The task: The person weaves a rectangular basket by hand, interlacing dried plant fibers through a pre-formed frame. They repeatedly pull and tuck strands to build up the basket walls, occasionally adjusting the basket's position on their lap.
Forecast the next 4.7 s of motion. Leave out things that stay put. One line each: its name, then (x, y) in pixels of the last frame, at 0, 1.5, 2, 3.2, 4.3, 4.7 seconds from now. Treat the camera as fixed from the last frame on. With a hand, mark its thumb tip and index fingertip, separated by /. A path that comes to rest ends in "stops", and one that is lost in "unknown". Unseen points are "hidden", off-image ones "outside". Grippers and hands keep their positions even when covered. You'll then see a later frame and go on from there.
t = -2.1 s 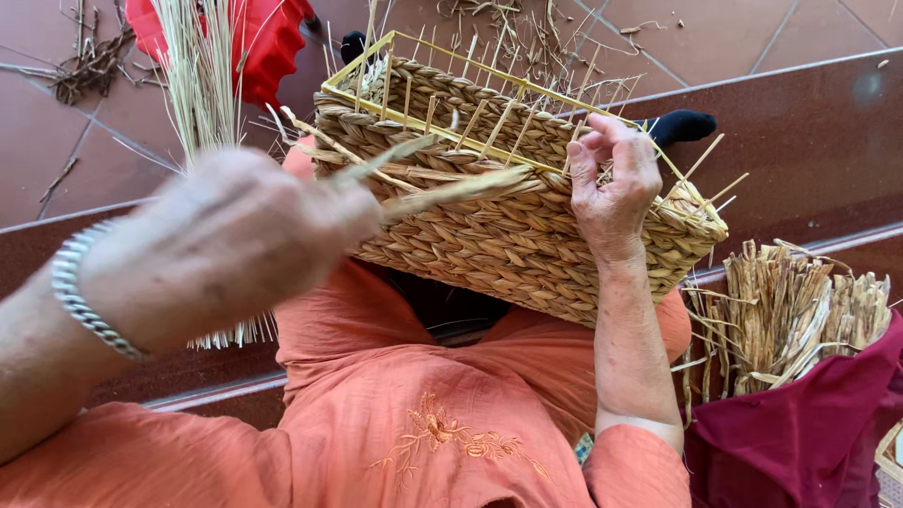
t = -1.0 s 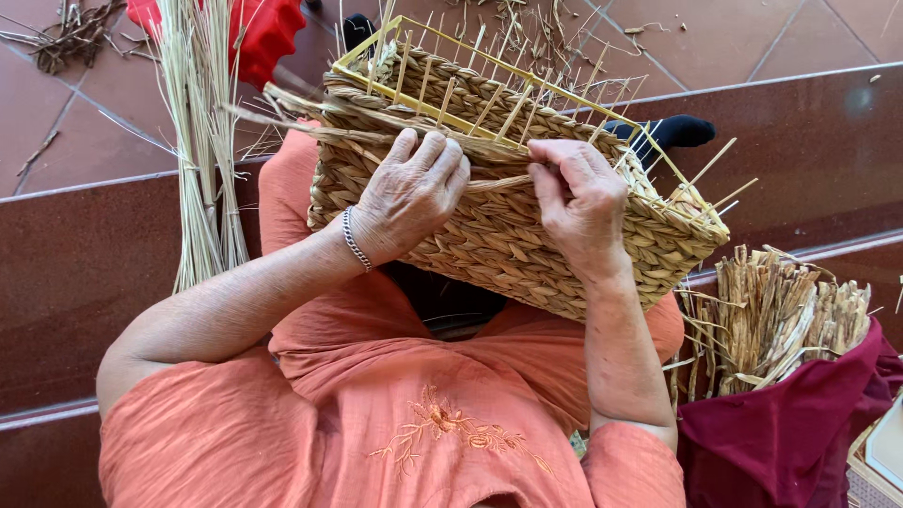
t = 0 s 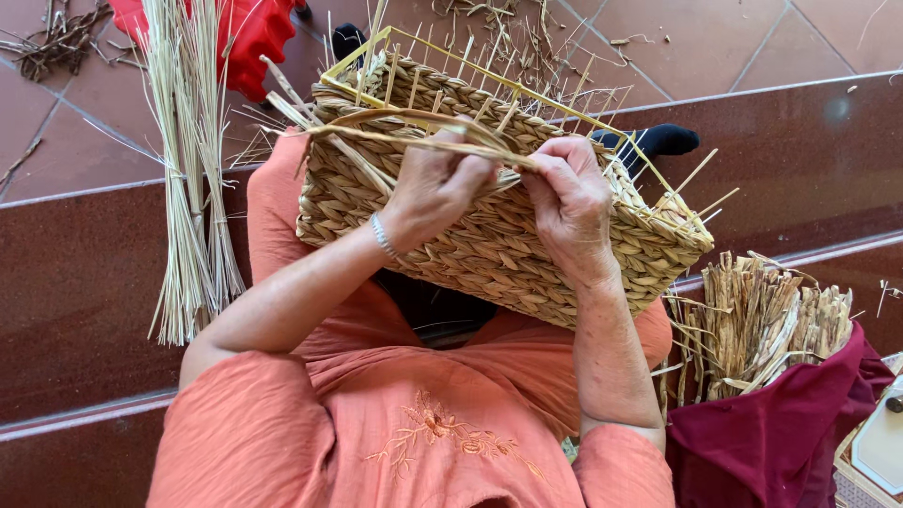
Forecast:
rectangular woven basket with yellow frame: (497, 190) (486, 181) (485, 178) (474, 174) stops
dried fiber weaving strands: (416, 134) (364, 113) (394, 120) (374, 120) (400, 107) (384, 119)
left hand: (483, 158)/(486, 163) (422, 154)/(420, 145) (497, 133)/(487, 146) (428, 173)/(430, 138) (496, 115)/(491, 112) (464, 187)/(473, 160)
right hand: (521, 171)/(525, 157) (498, 158)/(502, 150) (514, 153)/(513, 139) (481, 129)/(474, 118) (493, 135)/(489, 125) (473, 138)/(474, 129)

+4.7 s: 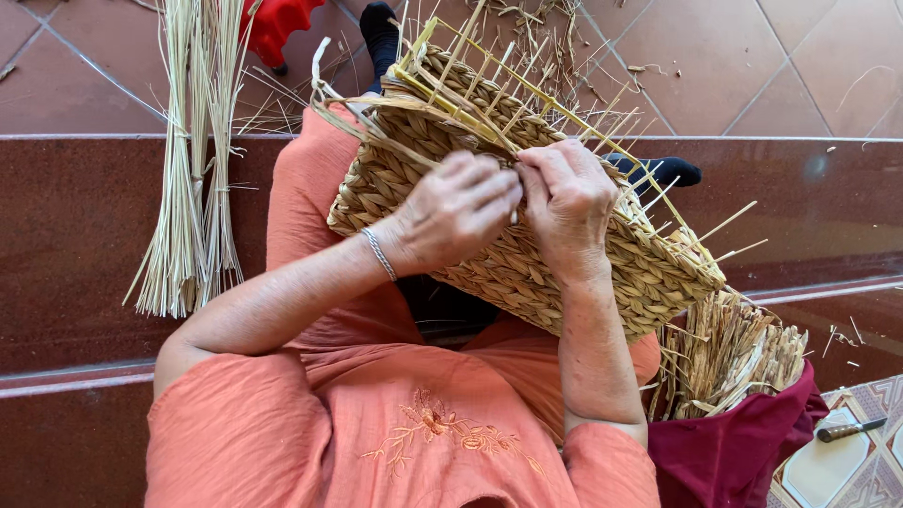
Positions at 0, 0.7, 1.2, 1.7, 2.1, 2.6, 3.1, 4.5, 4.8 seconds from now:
rectangular woven basket with yellow frame: (515, 198) (525, 198) (513, 199) (513, 194) (509, 195) (509, 198) (518, 204) (567, 248) (575, 244)
dried fiber weaving strands: (437, 127) (449, 164) (425, 134) (393, 85) (502, 56) (441, 104) (410, 114) (460, 258) (460, 258)
left hand: (503, 205)/(520, 182) (398, 147)/(402, 148) (451, 187)/(457, 163) (452, 162)/(461, 142) (506, 116)/(511, 85) (477, 200)/(477, 193) (449, 144)/(455, 114) (433, 255)/(398, 203) (445, 237)/(417, 198)
right hand: (523, 160)/(526, 153) (530, 149)/(562, 132) (519, 157)/(512, 139) (506, 147)/(510, 139) (516, 143)/(520, 133) (501, 136)/(514, 125) (492, 134)/(505, 141) (713, 264)/(726, 249) (632, 251)/(641, 245)

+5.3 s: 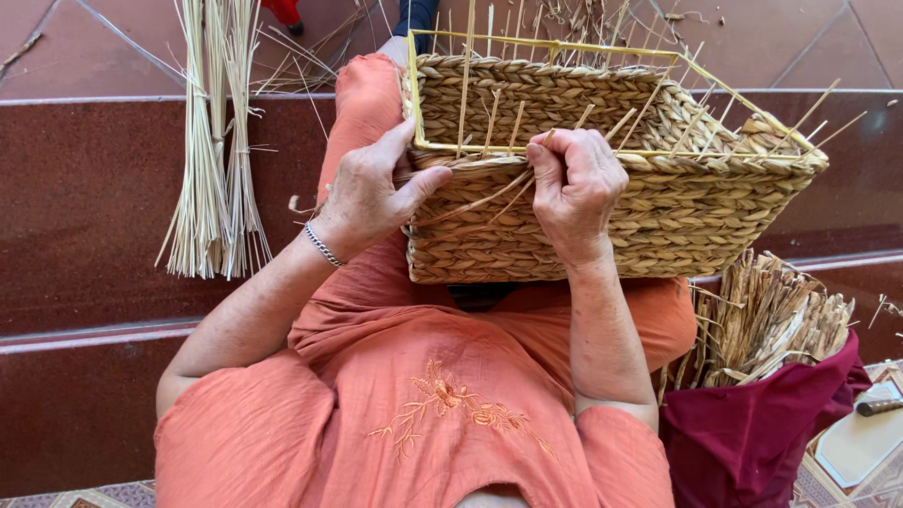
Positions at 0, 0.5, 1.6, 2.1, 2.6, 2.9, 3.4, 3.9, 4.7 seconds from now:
dried fiber weaving strands: (480, 183) (435, 164) (427, 131) (461, 171) (439, 161) (442, 163) (434, 105) (473, 105) (449, 154)
left hand: (445, 173)/(425, 118) (458, 214)/(454, 204) (496, 212)/(502, 195) (445, 153)/(433, 128) (464, 208)/(450, 178) (451, 182)/(455, 160) (482, 123)/(484, 114) (492, 129)/(492, 87) (438, 149)/(434, 130)
right hand: (530, 139)/(544, 147) (518, 133)/(518, 123) (517, 143)/(516, 126) (511, 135)/(518, 137) (506, 127)/(494, 123) (497, 183)/(491, 148) (514, 145)/(510, 130) (515, 139)/(513, 132) (488, 149)/(494, 143)

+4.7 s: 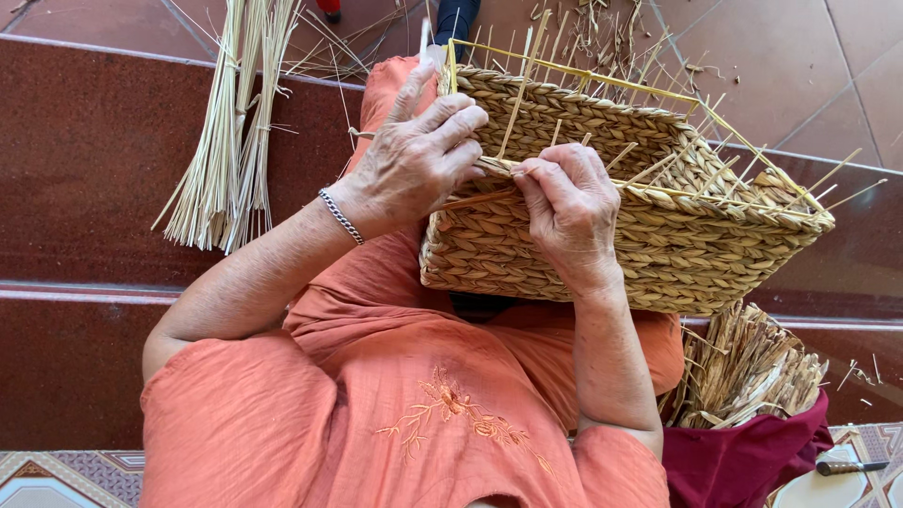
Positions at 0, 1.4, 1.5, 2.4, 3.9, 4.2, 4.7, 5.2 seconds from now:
rectangular woven basket with yellow frame: (607, 190) (595, 189) (595, 190) (600, 184) (574, 177) (574, 176) (572, 171) (573, 168)
dried fiber weaving strands: (473, 169) (449, 172) (446, 169) (456, 217) (417, 177) (386, 170) (460, 177) (459, 195)
left hand: (465, 163)/(464, 145) (419, 182)/(422, 169) (415, 168)/(417, 151) (476, 223)/(480, 201) (415, 230)/(409, 209) (309, 173)/(300, 162) (438, 190)/(454, 170) (452, 225)/(463, 187)
right hand: (516, 171)/(524, 168) (494, 183)/(490, 153) (489, 168)/(496, 160) (497, 160)/(509, 149) (485, 185)/(476, 167) (483, 169)/(477, 161) (488, 188)/(481, 181) (485, 193)/(477, 184)

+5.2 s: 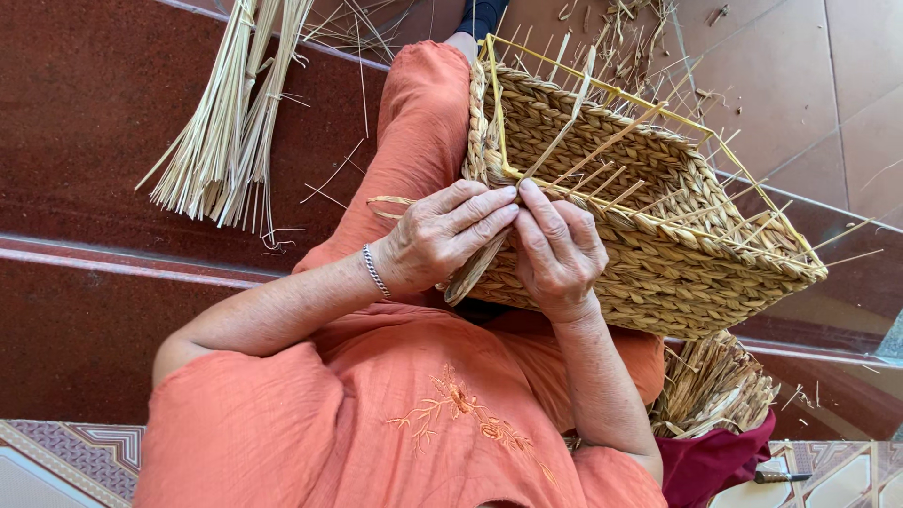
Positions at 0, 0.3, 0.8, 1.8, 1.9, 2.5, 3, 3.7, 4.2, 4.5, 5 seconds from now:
dried fiber weaving strands: (501, 212) (485, 217) (481, 223) (493, 211) (489, 202) (474, 214) (475, 216) (466, 211) (458, 215) (463, 217) (468, 217)
left hand: (489, 241)/(509, 207) (487, 175)/(503, 170) (511, 186)/(522, 189) (521, 117)/(516, 96) (511, 65)/(517, 48) (535, 145)/(543, 141) (519, 188)/(530, 190) (512, 187)/(526, 188) (511, 190)/(529, 191) (517, 193)/(524, 195) (521, 147)/(524, 141)
right hand: (525, 213)/(521, 204) (518, 219)/(512, 208) (518, 232)/(517, 217) (540, 244)/(545, 237) (533, 239)/(540, 227) (533, 222)/(573, 208) (529, 212)/(555, 203) (516, 215)/(529, 201) (510, 213)/(525, 192) (516, 211)/(531, 194) (537, 210)/(564, 191)

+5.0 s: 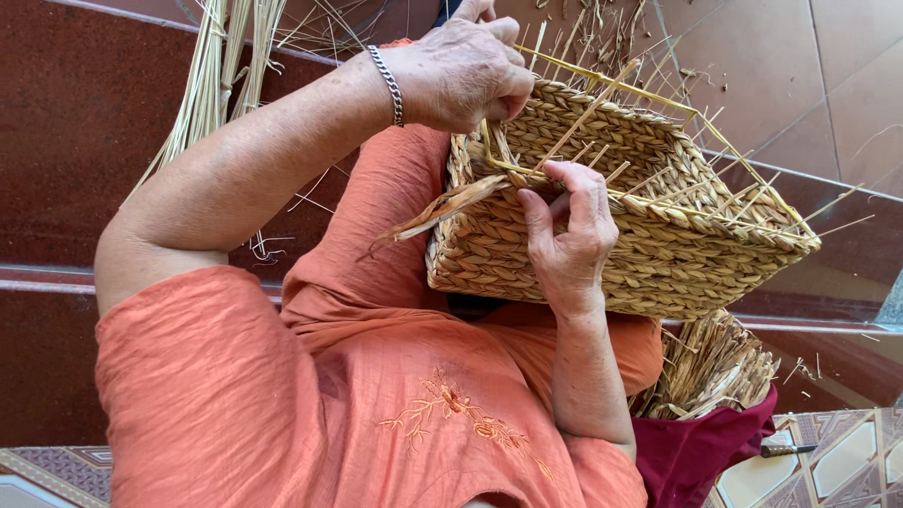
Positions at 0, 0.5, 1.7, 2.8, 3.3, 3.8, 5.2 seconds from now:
rectangular woven basket with yellow frame: (607, 195) (622, 210) (578, 253) (597, 340) (591, 327) (585, 319) (595, 317)
dried fiber weaving strands: (451, 202) (452, 215) (679, 354) (637, 409) (594, 387) (591, 383) (604, 434)
left hand: (504, 125)/(506, 119) (451, 58)/(458, 40) (694, 352)/(645, 337) (612, 353)/(624, 350) (578, 359)/(576, 366) (563, 374)/(563, 360) outside
right hand: (524, 190)/(551, 167) (617, 251)/(632, 251) (586, 308)/(561, 280) (619, 449)/(635, 451) (597, 421)/(616, 428) (591, 411)/(607, 422) (579, 420)/(597, 422)

